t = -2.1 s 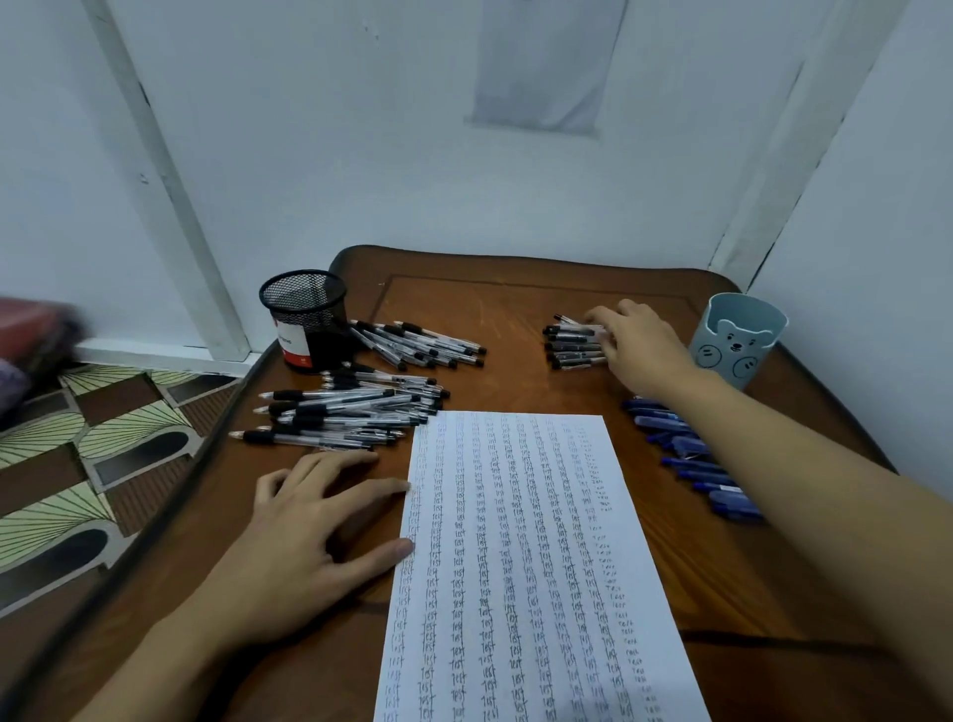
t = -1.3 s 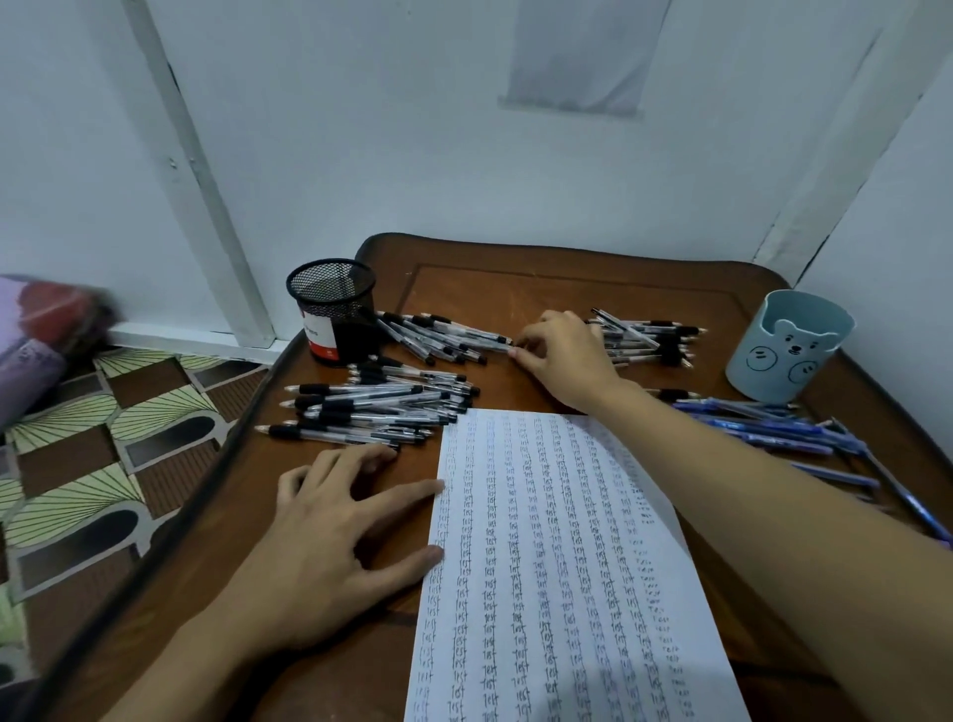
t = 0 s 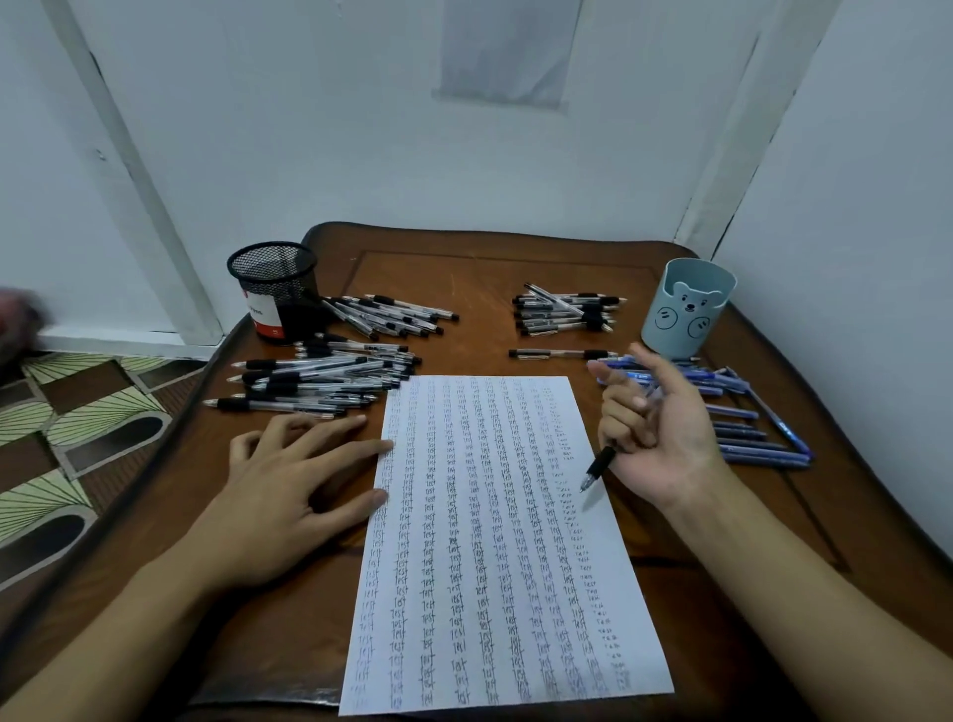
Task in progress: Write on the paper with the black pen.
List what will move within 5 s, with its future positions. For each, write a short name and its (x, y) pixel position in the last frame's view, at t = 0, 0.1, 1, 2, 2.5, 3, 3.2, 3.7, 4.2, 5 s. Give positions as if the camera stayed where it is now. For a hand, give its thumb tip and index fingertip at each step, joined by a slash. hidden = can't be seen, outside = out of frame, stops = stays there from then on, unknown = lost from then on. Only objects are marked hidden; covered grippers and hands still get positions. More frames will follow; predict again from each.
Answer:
clear pen with black grip: (618, 439) (615, 434) (638, 421) (632, 423) (635, 422) (631, 423) (633, 424) (634, 422) (642, 402) (542, 323)
right hand: (629, 346)/(587, 363) (623, 360)/(576, 365) (578, 447)/(582, 441) (569, 457)/(581, 457) (570, 458)/(583, 457) (574, 459)/(584, 459) (572, 459)/(587, 458) (571, 455)/(588, 456) (617, 356)/(611, 409) (550, 349)/(540, 326)

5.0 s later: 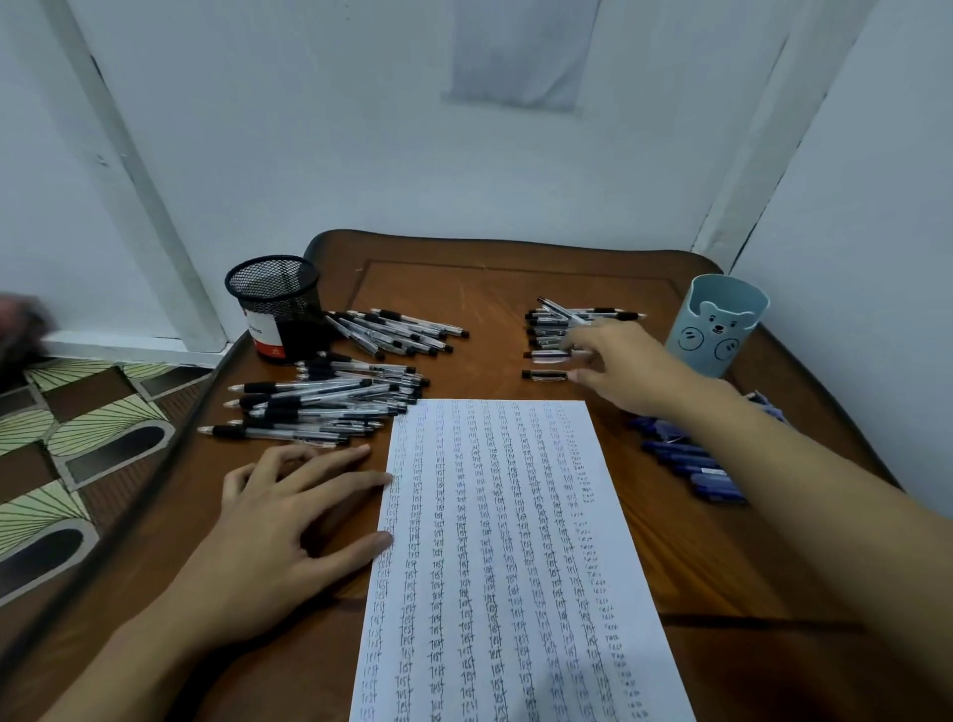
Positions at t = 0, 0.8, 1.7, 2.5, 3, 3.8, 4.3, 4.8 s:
clear pen with black grip: (421, 323) (421, 323) (434, 320) (634, 422) (654, 478) (675, 457) (674, 469) (671, 467)
clear pen with black grip: (563, 375) (563, 329) (557, 361) stops
left hand: (384, 542)/(396, 467) (385, 539)/(394, 465) (380, 537)/(380, 452) (383, 539)/(383, 459) (384, 534)/(410, 474) stops
right hand: (567, 371)/(556, 346) (568, 334)/(556, 308) (472, 329)/(460, 321) (674, 346)/(637, 355) (679, 391)/(625, 403) (620, 464)/(601, 475) (590, 497)/(603, 495) (589, 496)/(605, 494)

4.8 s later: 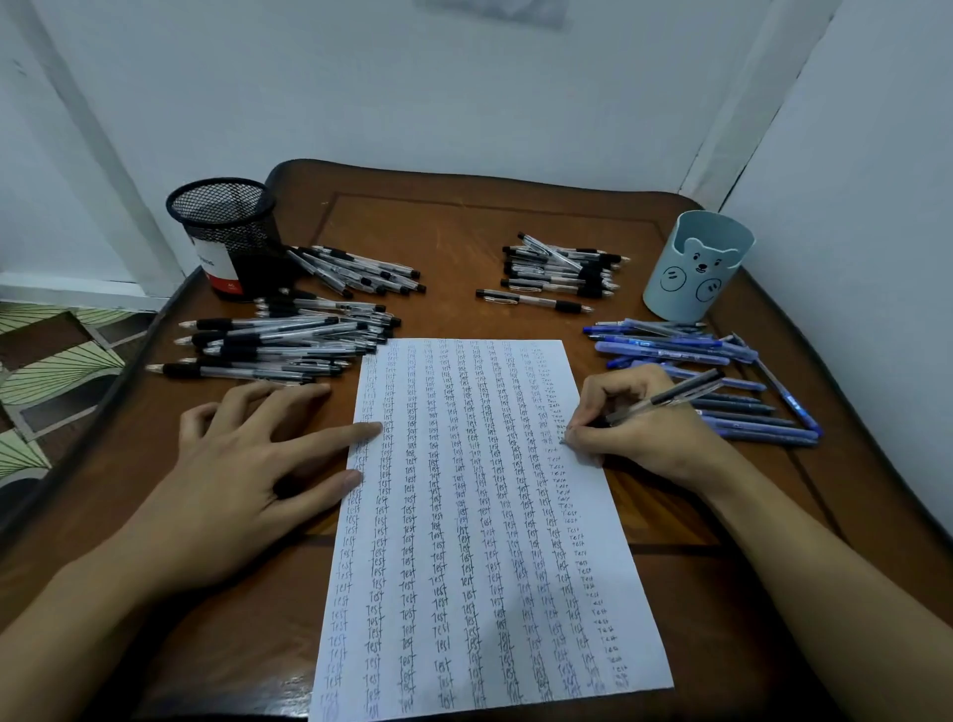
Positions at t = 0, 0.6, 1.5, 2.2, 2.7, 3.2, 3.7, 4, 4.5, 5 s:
clear pen with black grip: (646, 403) (649, 405) (658, 400) (665, 371) (520, 267) hidden hidden hidden hidden hidden
clear pen with black grip: hidden hidden hidden hidden hidden hidden hidden hidden (341, 305) (397, 256)
clear pen with black grip: (533, 301) (533, 301) (533, 301) (533, 301) (533, 301) (549, 282) (546, 285) (550, 286) stops
left hand: (349, 473)/(376, 419) (349, 472)/(376, 419) (350, 476)/(376, 418) (350, 480)/(360, 403) (348, 479)/(359, 400) (352, 473)/(357, 396) (350, 475)/(358, 394) (352, 475)/(356, 402) (346, 474)/(340, 396) (345, 472)/(343, 398)
right hand: (563, 436)/(579, 433) (566, 439)/(581, 438) (568, 436)/(591, 435) (620, 317)/(597, 330) (527, 298)/(516, 265) (577, 266)/(556, 260) (552, 271)/(551, 242) (502, 274)/(501, 261) (374, 306)/(366, 298) (461, 242)/(449, 246)

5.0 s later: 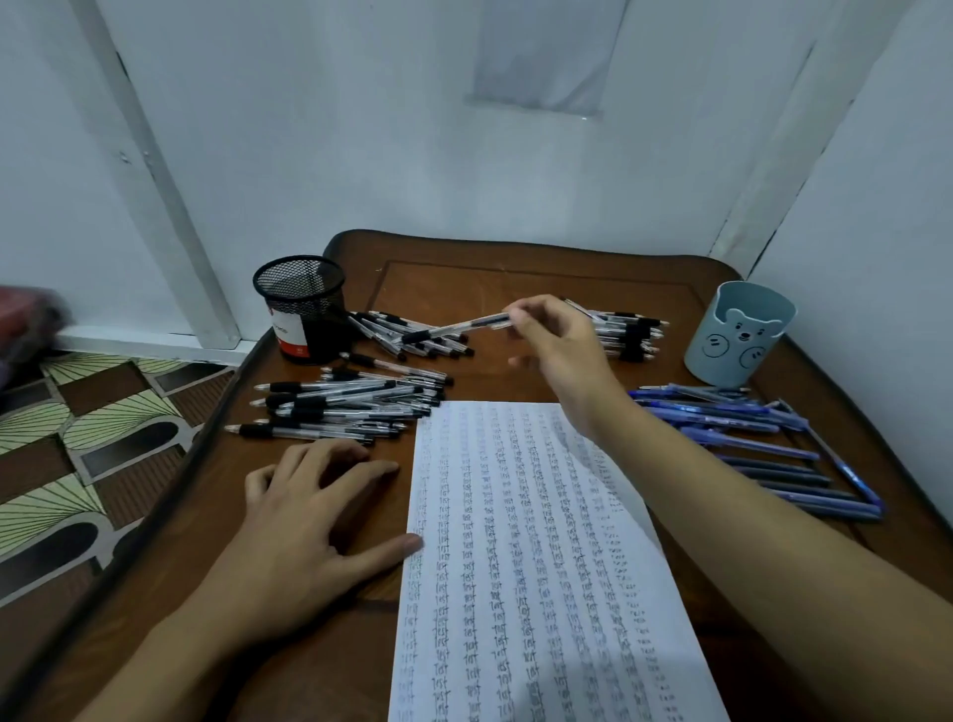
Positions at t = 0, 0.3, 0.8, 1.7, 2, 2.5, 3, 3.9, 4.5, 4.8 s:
clear pen with black grip: (456, 327) (619, 418) (672, 483) (716, 488) (701, 482) (700, 471) (702, 470) (707, 466) stops
left hand: (415, 538)/(405, 462) (417, 535)/(428, 471) stops
right hand: (515, 314)/(504, 318) (663, 353)/(643, 364) (675, 384)/(636, 405) (622, 504)/(637, 497) (616, 505)/(628, 499) (621, 504)/(645, 502) (619, 507)/(640, 506) (622, 503)/(649, 502) stops

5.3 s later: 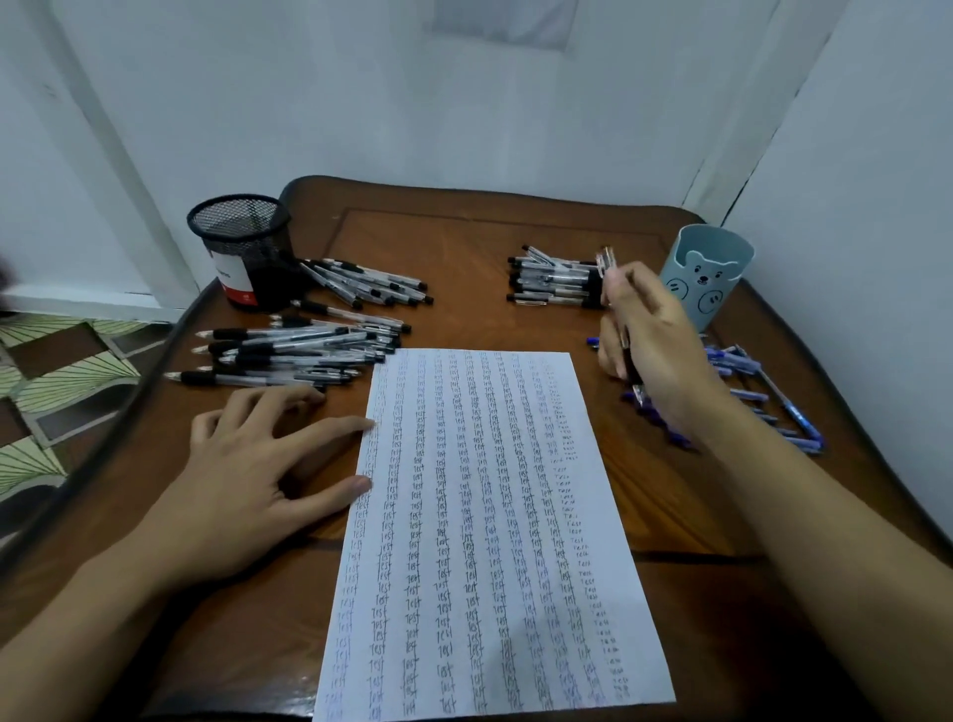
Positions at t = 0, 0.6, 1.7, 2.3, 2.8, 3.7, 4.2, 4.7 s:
clear pen with black grip: (619, 320) (556, 268) hidden hidden hidden hidden hidden hidden
clear pen with black grip: (351, 316) (351, 316) (351, 316) (365, 318) (529, 323) (604, 427) (624, 368) (645, 406)
left hand: (359, 480)/(371, 416) (358, 480)/(367, 414) (353, 474)/(350, 414) (352, 471)/(349, 412) (347, 471)/(356, 411) (349, 474)/(357, 419) (348, 470)/(362, 410) (349, 465)/(373, 418)
right hand: (609, 269)/(594, 302) (553, 267)/(553, 264) (485, 282)/(484, 280) (418, 320)/(415, 320) (581, 283)/(565, 274) (612, 351)/(563, 344) (668, 337)/(599, 342) (588, 412)/(567, 431)

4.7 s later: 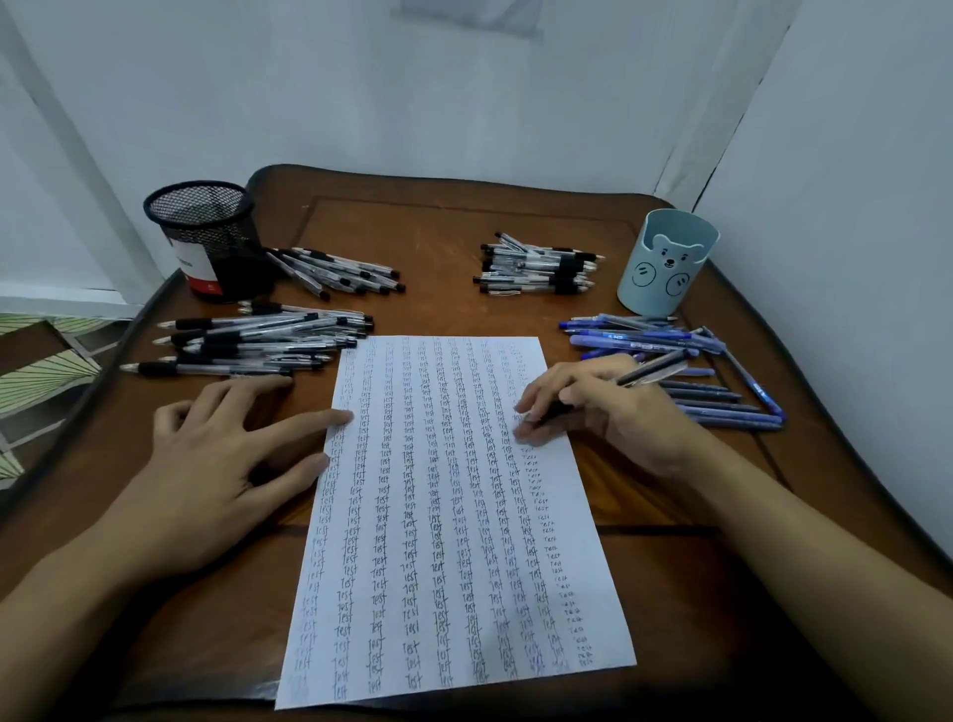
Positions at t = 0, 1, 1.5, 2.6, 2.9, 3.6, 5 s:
left hand: (319, 453)/(343, 407) (323, 457)/(344, 410) (322, 457)/(344, 414) (320, 462)/(348, 415) (320, 461)/(348, 415) (323, 460)/(345, 408) (322, 459)/(323, 385)
right hand: (558, 394)/(537, 413) (543, 436)/(565, 427) (544, 437)/(566, 429) (543, 425)/(572, 422) (545, 424)/(575, 421) (557, 324)/(566, 371) (476, 267)/(470, 251)

